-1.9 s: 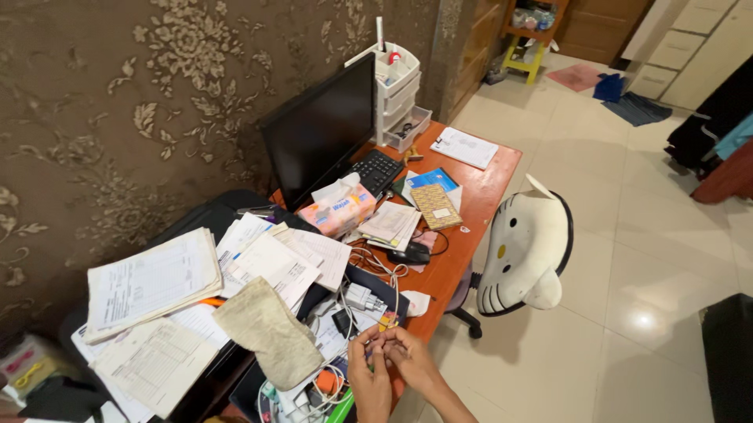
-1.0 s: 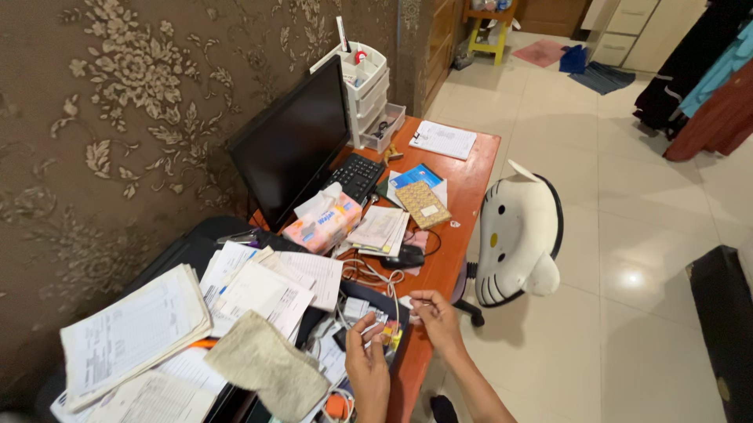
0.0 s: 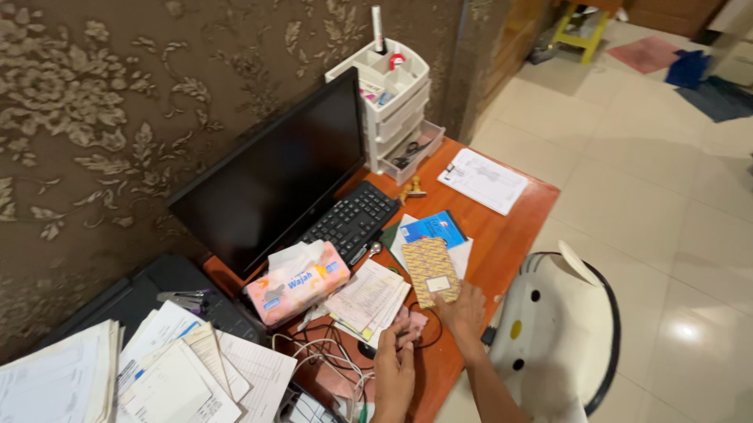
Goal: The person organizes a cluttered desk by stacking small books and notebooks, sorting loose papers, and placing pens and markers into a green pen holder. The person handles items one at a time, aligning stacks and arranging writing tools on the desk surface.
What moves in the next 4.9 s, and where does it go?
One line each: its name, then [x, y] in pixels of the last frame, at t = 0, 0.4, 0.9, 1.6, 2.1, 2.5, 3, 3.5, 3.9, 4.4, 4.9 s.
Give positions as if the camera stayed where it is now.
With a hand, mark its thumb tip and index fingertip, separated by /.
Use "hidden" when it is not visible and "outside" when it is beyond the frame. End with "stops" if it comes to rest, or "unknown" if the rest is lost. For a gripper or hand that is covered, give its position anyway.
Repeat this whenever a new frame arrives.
yellow patterned notebook: [431, 271] [425, 277] [402, 251] outside outside outside outside outside outside outside outside
left hand: [406, 342]/[406, 323] [390, 345]/[391, 322] [343, 343]/[338, 320] outside outside outside outside outside outside outside outside
right hand: [433, 297]/[462, 283] [433, 298]/[456, 286] [429, 274]/[428, 267] outside outside outside outside outside outside outside outside

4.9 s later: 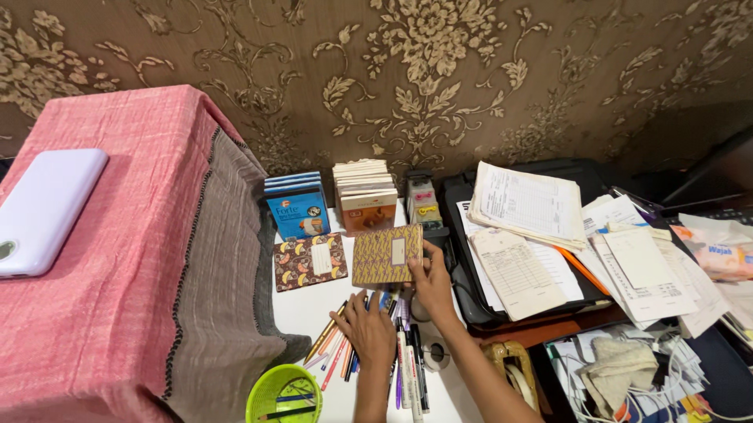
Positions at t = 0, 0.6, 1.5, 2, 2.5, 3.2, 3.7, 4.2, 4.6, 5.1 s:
yellow patterned notebook: [387, 255] [376, 253] [377, 240] [377, 240] [377, 240] [377, 240] [377, 240] [376, 241] [378, 248] [377, 250]
orange and cream flat box: [368, 216] [368, 216] [368, 216] [373, 242] [368, 211] stops
left hand: [383, 312]/[376, 294] [375, 303]/[365, 284] [398, 308]/[397, 296] [385, 301]/[375, 276] [363, 253]/[358, 231] [355, 208]/[336, 204] [355, 211]/[334, 207] [362, 267]/[357, 246] [362, 277]/[349, 253] [369, 269]/[355, 252]
right hand: [411, 260]/[419, 243] [410, 273]/[415, 244] [418, 279]/[411, 267] [397, 274]/[403, 247] [387, 226]/[399, 208] [382, 200]/[389, 192] [384, 204]/[392, 196] [390, 278]/[390, 252] stops

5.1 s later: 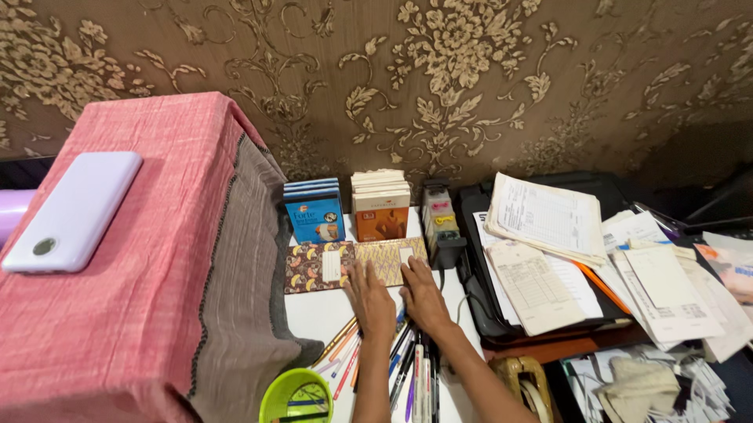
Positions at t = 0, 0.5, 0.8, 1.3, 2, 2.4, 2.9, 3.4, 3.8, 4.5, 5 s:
green mesh pen holder: [296, 399] [296, 399] [296, 399] [296, 399] [296, 399] [306, 397] [380, 357] [462, 366] [484, 372] [480, 362] [460, 356]
small tape roll: [450, 369] [450, 369] [450, 369] [450, 369] [450, 369] [450, 369] hidden hidden hidden [413, 356] [349, 356]
left hand: [381, 280]/[367, 262] [432, 363]/[408, 326] [428, 353]/[409, 323] [416, 341]/[395, 319] [379, 385]/[369, 363] [401, 396]/[388, 367] [411, 391]/[412, 370] [453, 390]/[464, 373] [435, 383]/[456, 369] [422, 366]/[417, 331] [351, 372]/[353, 339]
right hand: [404, 289]/[405, 265] [444, 329]/[436, 318] [442, 342]/[435, 336] [444, 354]/[438, 344] [387, 387]/[382, 371] [332, 400]/[327, 375] [404, 373]/[410, 349] [490, 389]/[494, 369] [513, 395]/[521, 378] [509, 381]/[515, 368] [494, 362]/[511, 354]

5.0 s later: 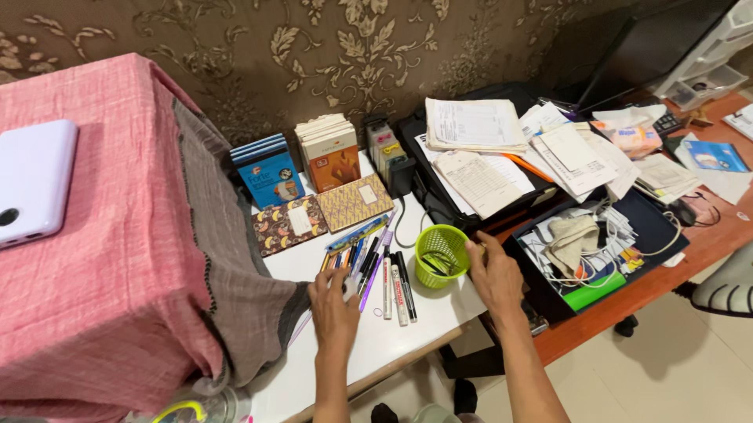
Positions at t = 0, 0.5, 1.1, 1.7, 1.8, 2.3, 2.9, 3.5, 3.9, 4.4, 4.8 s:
green mesh pen holder: [441, 255] [443, 253] [443, 253] [443, 253] [443, 253] [443, 253] [441, 252] [435, 222] stops
small tape roll: [349, 286] hidden hidden hidden hidden hidden [317, 329] stops
gold and black pen: [325, 263] [325, 263] [325, 263] [334, 251] [335, 253] [362, 260] [460, 218] [456, 209] [433, 231] stops
light orange pencil: [336, 271] [336, 271] [336, 271] [336, 271] [336, 271] [336, 271] [336, 271] [336, 271] [336, 271] [336, 250] [342, 248]
left hand: [355, 299]/[347, 272] [324, 334]/[329, 315] [312, 293]/[310, 273] [319, 264]/[314, 250] [323, 261]/[320, 252] [350, 287]/[346, 272] [450, 275]/[408, 226] [443, 238]/[411, 199] [417, 231]/[392, 207] [330, 263]/[327, 254] [335, 263]/[331, 259]
right hand: [470, 243]/[481, 234] [377, 289]/[371, 282] [370, 301]/[362, 288] [373, 290]/[367, 277] [373, 287]/[367, 275] [366, 266]/[360, 261] [462, 216]/[465, 207] [453, 205]/[457, 196] [457, 198]/[458, 185] [451, 197]/[446, 190] [400, 231]/[394, 226]

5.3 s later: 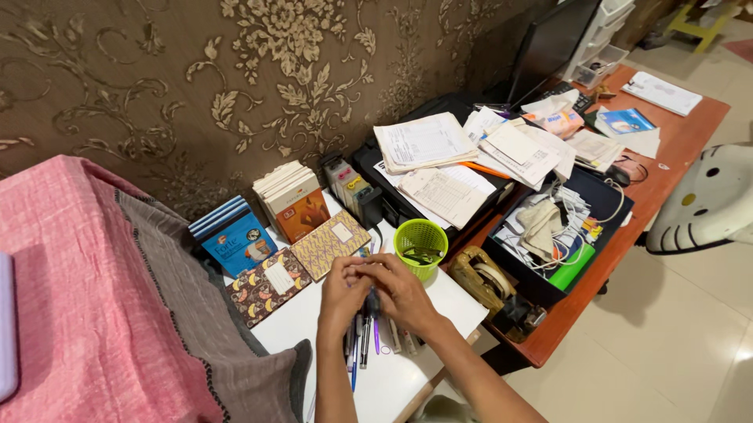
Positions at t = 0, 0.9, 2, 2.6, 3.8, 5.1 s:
green mesh pen holder: [420, 247] [420, 247] [431, 233] [416, 225] [385, 235] [382, 238]
light orange pencil: [356, 273] [405, 235] [421, 236] [408, 232] [369, 242] [370, 247]
left hand: [371, 274]/[362, 262] [338, 260]/[341, 249] [388, 273]/[390, 269] [435, 265]/[429, 249] [408, 311]/[422, 305] [369, 292]/[359, 282]
right hand: [379, 288]/[361, 269] [406, 241]/[412, 233] [423, 254]/[425, 240] [419, 250]/[411, 234] [382, 261]/[381, 230] [398, 248]/[398, 229]

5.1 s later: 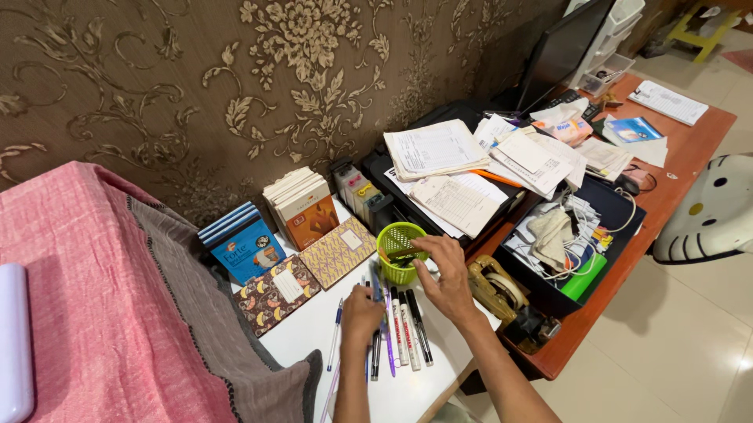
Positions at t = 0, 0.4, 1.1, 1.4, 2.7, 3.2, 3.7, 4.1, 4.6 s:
blue printed ruler: [375, 282] [361, 261] [446, 211] [456, 211] [458, 208] [447, 218] [452, 219] [460, 209] [466, 203]
left hand: [380, 305]/[370, 293] [354, 282]/[353, 279] [403, 250]/[400, 239] [423, 255]/[417, 241] [386, 235]/[380, 225] [356, 244]/[354, 234] [344, 271]/[343, 261] [335, 289]/[337, 279] [335, 318]/[325, 303]
right hand: [416, 262]/[416, 242] [407, 250]/[406, 234] [458, 203]/[464, 203] [469, 205]/[476, 206] [487, 206]/[500, 191] [486, 217]/[506, 199] [463, 226]/[459, 217] [461, 216]/[464, 202] [362, 301]/[353, 296]

